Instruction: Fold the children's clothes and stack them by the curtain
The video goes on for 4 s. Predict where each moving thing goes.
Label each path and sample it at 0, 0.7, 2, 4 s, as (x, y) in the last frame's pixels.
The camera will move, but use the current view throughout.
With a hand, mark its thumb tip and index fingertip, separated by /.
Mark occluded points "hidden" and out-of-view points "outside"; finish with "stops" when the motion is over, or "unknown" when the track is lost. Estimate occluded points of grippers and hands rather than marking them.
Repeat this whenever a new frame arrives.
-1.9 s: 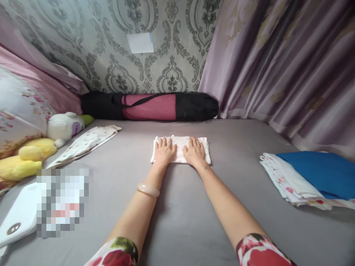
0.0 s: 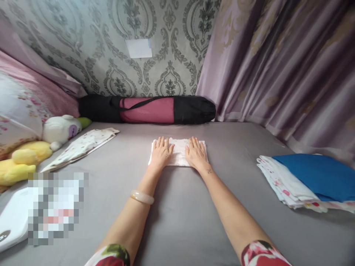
left hand: (173, 147)/(167, 140) (177, 148)/(173, 141) (152, 141)/(156, 140) unknown
right hand: (187, 148)/(191, 140) (183, 149)/(184, 140) (171, 148)/(174, 141) (149, 149)/(152, 141)

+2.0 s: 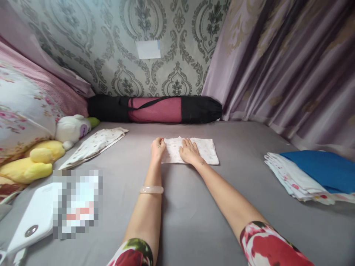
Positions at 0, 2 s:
right hand: (180, 147)/(183, 140) (160, 147)/(162, 140)

